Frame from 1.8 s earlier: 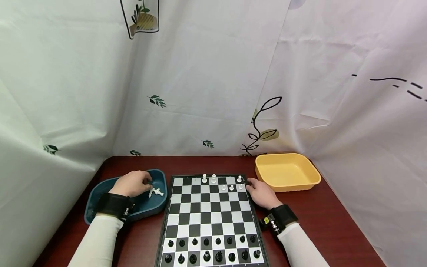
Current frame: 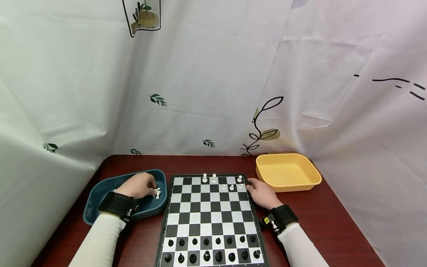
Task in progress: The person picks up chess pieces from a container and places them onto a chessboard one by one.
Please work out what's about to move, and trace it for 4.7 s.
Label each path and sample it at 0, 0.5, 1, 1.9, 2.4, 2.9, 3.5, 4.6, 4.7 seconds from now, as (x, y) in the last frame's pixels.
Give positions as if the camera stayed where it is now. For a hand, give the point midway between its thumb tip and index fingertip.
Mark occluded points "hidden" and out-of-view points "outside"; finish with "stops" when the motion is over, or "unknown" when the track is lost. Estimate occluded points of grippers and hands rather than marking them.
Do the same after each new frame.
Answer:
white chess bishop: (153, 189) (150, 186) (154, 181) (160, 172) (166, 170) (180, 164) (202, 163) (223, 172) (224, 174)
left hand: (155, 193) (153, 191) (155, 184) (159, 175) (167, 172) (181, 168) (203, 166) (225, 174) (225, 175)

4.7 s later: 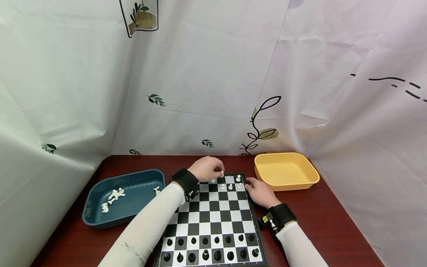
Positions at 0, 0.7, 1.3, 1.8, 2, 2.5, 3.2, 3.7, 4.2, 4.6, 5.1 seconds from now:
left hand: (223, 175) (223, 179) (224, 178) (223, 175) (218, 169) (196, 165) (164, 172) (158, 182) (159, 188) (158, 190) (154, 191)

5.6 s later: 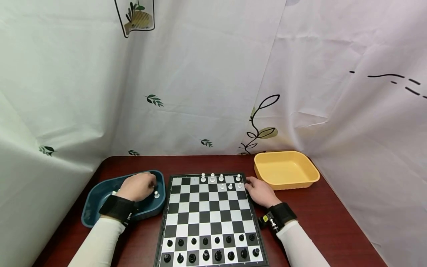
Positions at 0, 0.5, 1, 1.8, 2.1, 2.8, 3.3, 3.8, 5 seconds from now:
white chess pawn: (151, 185) (152, 176) (160, 170) (187, 173) (195, 175) (208, 182) (212, 186) stops
left hand: (152, 187) (152, 178) (159, 172) (188, 175) (197, 177) (210, 183) (214, 187) (214, 188) (212, 184)

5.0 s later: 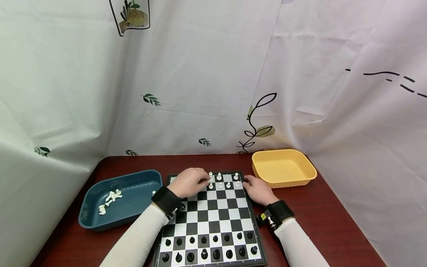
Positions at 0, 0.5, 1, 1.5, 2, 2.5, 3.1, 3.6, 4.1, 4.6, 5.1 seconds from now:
white chess rook: (153, 193) (153, 193) (153, 193) (153, 193) (155, 194) (155, 195) (154, 190) (155, 176) (163, 169) (172, 177) (174, 181)
left hand: (210, 183) (188, 173) (162, 170) (155, 187) (157, 192) (156, 196) (156, 190) (156, 174) (163, 168) (173, 176) (175, 179)

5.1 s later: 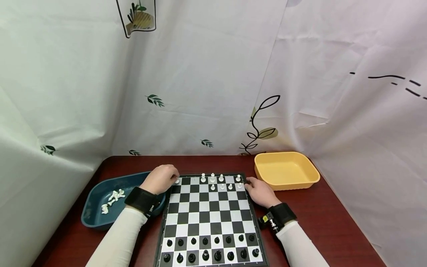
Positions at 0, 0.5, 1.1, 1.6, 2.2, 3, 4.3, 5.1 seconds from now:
white chess pawn: hidden hidden hidden hidden hidden hidden (124, 193) (135, 191)
left hand: (178, 179) (178, 180) (179, 180) (176, 175) (152, 175) (129, 188) (124, 191) (128, 188)

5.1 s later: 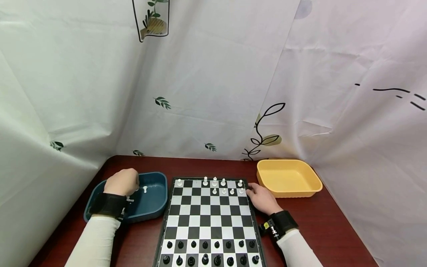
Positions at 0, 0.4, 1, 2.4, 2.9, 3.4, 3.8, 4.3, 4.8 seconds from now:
white chess pawn: hidden (141, 180) (162, 173) (195, 186) (204, 191) stops
white chess pawn: (145, 189) (140, 199) (140, 199) (140, 199) (140, 199) (140, 199) (140, 199) (140, 199) hidden
left hand: (131, 188) (140, 180) (161, 173) (195, 187) (204, 193) (208, 192) (208, 192) (204, 190) (189, 183)

